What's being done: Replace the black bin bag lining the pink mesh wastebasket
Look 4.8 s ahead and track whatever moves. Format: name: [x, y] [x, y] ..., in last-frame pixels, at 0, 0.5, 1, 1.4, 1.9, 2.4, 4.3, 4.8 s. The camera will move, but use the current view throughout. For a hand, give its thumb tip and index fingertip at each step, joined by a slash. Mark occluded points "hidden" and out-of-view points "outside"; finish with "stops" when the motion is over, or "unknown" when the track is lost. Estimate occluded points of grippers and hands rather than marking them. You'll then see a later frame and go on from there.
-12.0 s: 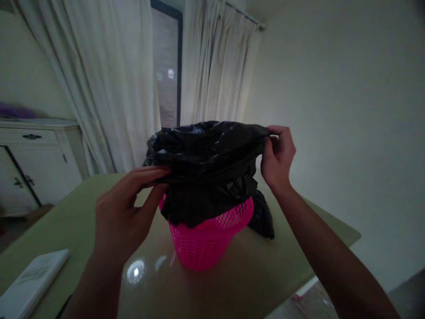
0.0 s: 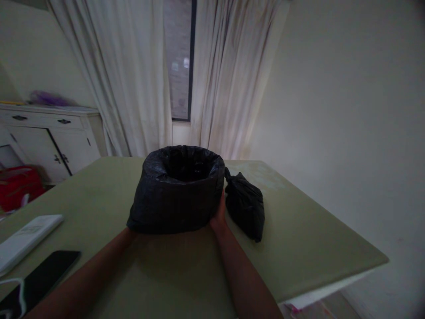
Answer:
loose black bin bag: [179, 189] [183, 191] [183, 196] [187, 185] [190, 179] [185, 169] [118, 126] [115, 178]

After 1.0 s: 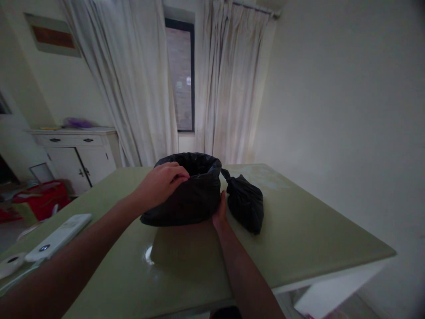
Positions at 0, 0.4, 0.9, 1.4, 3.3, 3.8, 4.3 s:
loose black bin bag: [186, 191] [190, 183] [192, 178] [188, 172] [135, 140] [132, 182] [122, 185]
left hand: [187, 176]/[188, 180] [196, 149]/[197, 154] [210, 156]/[205, 158] [193, 147]/[194, 149] [95, 129]/[82, 123] [120, 187]/[106, 177] [149, 198]/[145, 187]
right hand: [222, 189]/[210, 187] [225, 190]/[212, 188] [221, 190]/[217, 185] [212, 190]/[212, 186] [210, 190]/[204, 189] [211, 190]/[205, 189] [226, 188]/[226, 186]

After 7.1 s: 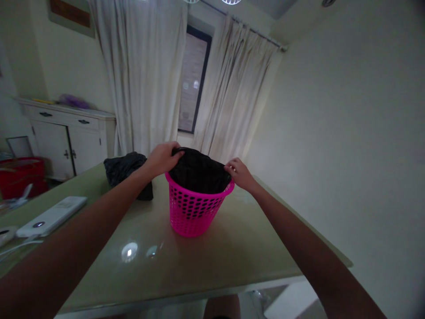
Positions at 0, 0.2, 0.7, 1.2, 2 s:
knotted black bin bag: [199, 175] [201, 178] [196, 175] [191, 176] [189, 188]
left hand: [183, 153]/[183, 154] [198, 163]/[199, 160] [173, 145]/[176, 140] unknown
right hand: [223, 166]/[223, 170] [211, 177]/[210, 168] [219, 175]/[222, 155] [221, 188]/[227, 183] [197, 240]/[203, 229]

